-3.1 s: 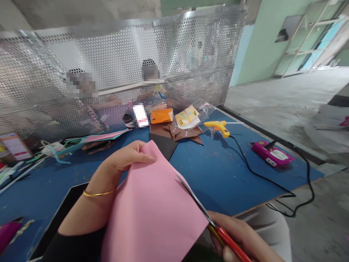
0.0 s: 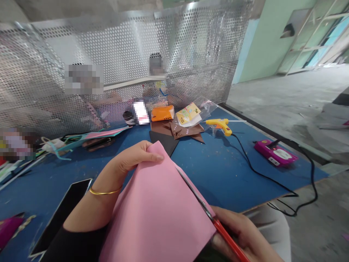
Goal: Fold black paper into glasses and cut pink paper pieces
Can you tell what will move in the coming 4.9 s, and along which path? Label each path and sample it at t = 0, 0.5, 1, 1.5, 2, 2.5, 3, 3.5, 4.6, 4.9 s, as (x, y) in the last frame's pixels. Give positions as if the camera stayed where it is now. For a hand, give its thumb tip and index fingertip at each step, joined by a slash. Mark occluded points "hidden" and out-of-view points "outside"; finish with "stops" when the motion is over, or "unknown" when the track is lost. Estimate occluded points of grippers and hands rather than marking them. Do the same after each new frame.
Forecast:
large pink paper sheet: (155, 211) (157, 213) (158, 214) (158, 214) (160, 215) (160, 216) (161, 218) stops
left hand: (164, 160)/(160, 164) (166, 164)/(162, 167) (170, 167)/(164, 170) (170, 166)/(167, 169) (172, 164)/(168, 167) (173, 168)/(170, 169) (177, 170)/(174, 171) (178, 168)/(174, 171) stops

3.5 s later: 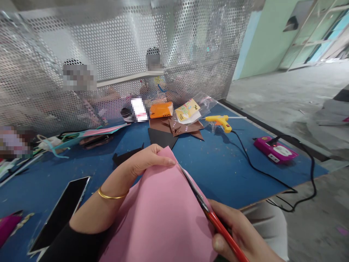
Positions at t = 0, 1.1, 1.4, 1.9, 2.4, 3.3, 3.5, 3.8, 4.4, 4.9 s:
red and yellow scissors: (210, 213) (210, 213) (208, 213) (209, 211) (208, 208) (207, 203) (207, 202) (206, 201) (203, 195) (202, 193)
left hand: (176, 165)/(172, 168) (177, 165)/(173, 168) (178, 167)/(174, 169) (177, 168)/(173, 169) (180, 170)/(177, 172) (181, 165)/(179, 168) (180, 161)/(177, 165) (182, 163)/(179, 167) (180, 160)/(177, 166) (181, 157)/(180, 165)
right hand: (214, 242)/(194, 213) (210, 235)/(196, 220) (207, 238)/(194, 220) (213, 237)/(191, 209) (210, 227)/(192, 217) (200, 214)/(202, 219) (202, 214)/(203, 221) (205, 225)/(197, 216) (195, 208)/(198, 212) (196, 208)/(200, 211)

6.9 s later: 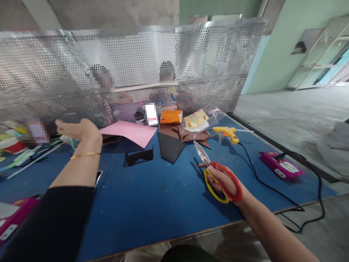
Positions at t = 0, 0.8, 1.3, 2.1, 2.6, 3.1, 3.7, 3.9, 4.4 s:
large pink paper sheet: (133, 132) (133, 132) (133, 132) (133, 135) (112, 127) (105, 129) (115, 131) stops
red and yellow scissors: (213, 170) (188, 179) (208, 160) (205, 151) (204, 149) (205, 149) (199, 155) (191, 163) (193, 159)
narrow pink paper strip: hidden (174, 172) (164, 162) (176, 151) (179, 152) (181, 151) (182, 165) (183, 172) (178, 172)
left hand: (125, 114)/(125, 111) (169, 161)/(171, 165) (153, 156)/(152, 157) (125, 139)/(130, 134) (111, 118)/(111, 125) (105, 129)/(103, 124) (172, 161)/(173, 155) (189, 174)/(182, 174) (179, 172)/(177, 180)
right hand: (207, 166)/(200, 167) (203, 156)/(184, 188) (192, 164)/(195, 152) (189, 152)/(194, 144) (191, 150)/(195, 142) (192, 151)/(196, 144) (189, 161)/(185, 153) (183, 173)/(180, 163) (182, 163)/(184, 157)

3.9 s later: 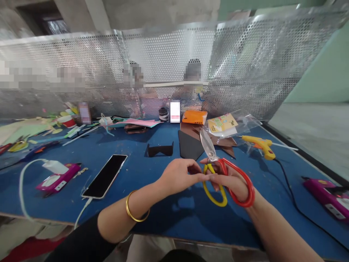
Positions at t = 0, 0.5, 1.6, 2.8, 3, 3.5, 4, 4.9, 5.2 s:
red and yellow scissors: (217, 167) (219, 163) (223, 162) (220, 158) (220, 164) (216, 178) (212, 178) stops
narrow pink paper strip: (206, 175) (200, 172) (199, 170) (186, 162) (184, 159) (183, 158) (185, 160) stops
left hand: (212, 178)/(203, 176) (201, 173)/(197, 180) (201, 170)/(197, 178) (192, 158)/(190, 165) (189, 156)/(189, 163) (188, 154)/(187, 161) (189, 157)/(189, 163) stops
right hand: (207, 175)/(203, 164) (205, 165)/(207, 159) (209, 166)/(209, 157) (211, 164)/(209, 156) (219, 177)/(212, 164) (211, 194)/(210, 182) (208, 189)/(209, 187) (210, 192)/(210, 190) (213, 196)/(210, 190)

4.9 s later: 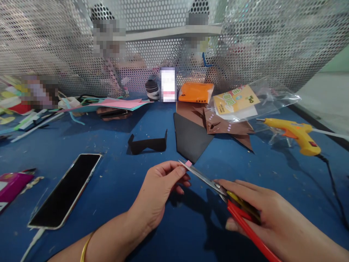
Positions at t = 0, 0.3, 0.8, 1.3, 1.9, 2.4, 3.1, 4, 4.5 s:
narrow pink paper strip: (187, 167) (186, 166) (187, 166) (187, 166) (169, 196) (169, 191) stops
left hand: (190, 166)/(188, 173) (191, 164)/(189, 172) (191, 166)/(188, 173) (190, 165)/(188, 172) (188, 163)/(186, 162) (187, 165)/(186, 166) (188, 166)/(188, 170) (188, 165)/(188, 168) (187, 164)/(185, 167)
right hand: (223, 217)/(223, 212) (227, 223)/(221, 211) (221, 216)/(215, 208) (221, 213)/(215, 202) (228, 217)/(228, 204) (225, 217)/(216, 200) (224, 212)/(210, 188) (224, 213)/(212, 196) (226, 208)/(215, 191)

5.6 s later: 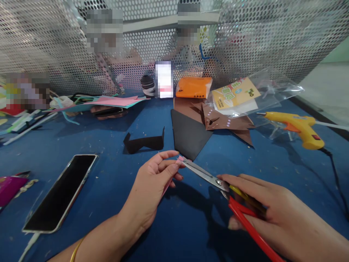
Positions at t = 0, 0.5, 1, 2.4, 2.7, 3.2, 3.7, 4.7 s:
narrow pink paper strip: (167, 186) (165, 192) (165, 198) (166, 192) (165, 193) (166, 192) (166, 192) (167, 187)
left hand: (184, 161)/(178, 154) (186, 165)/(182, 165) (190, 168)/(186, 166) (185, 163)/(183, 168) (186, 164)/(183, 167) (186, 165)/(182, 169) (187, 165)/(182, 169) (184, 162)/(183, 164)
right hand: (226, 213)/(213, 191) (224, 212)/(211, 183) (224, 210)/(211, 182) (226, 208)/(210, 183) (225, 208)/(208, 183) (225, 211)/(208, 184) (225, 208)/(209, 184) (226, 216)/(215, 180)

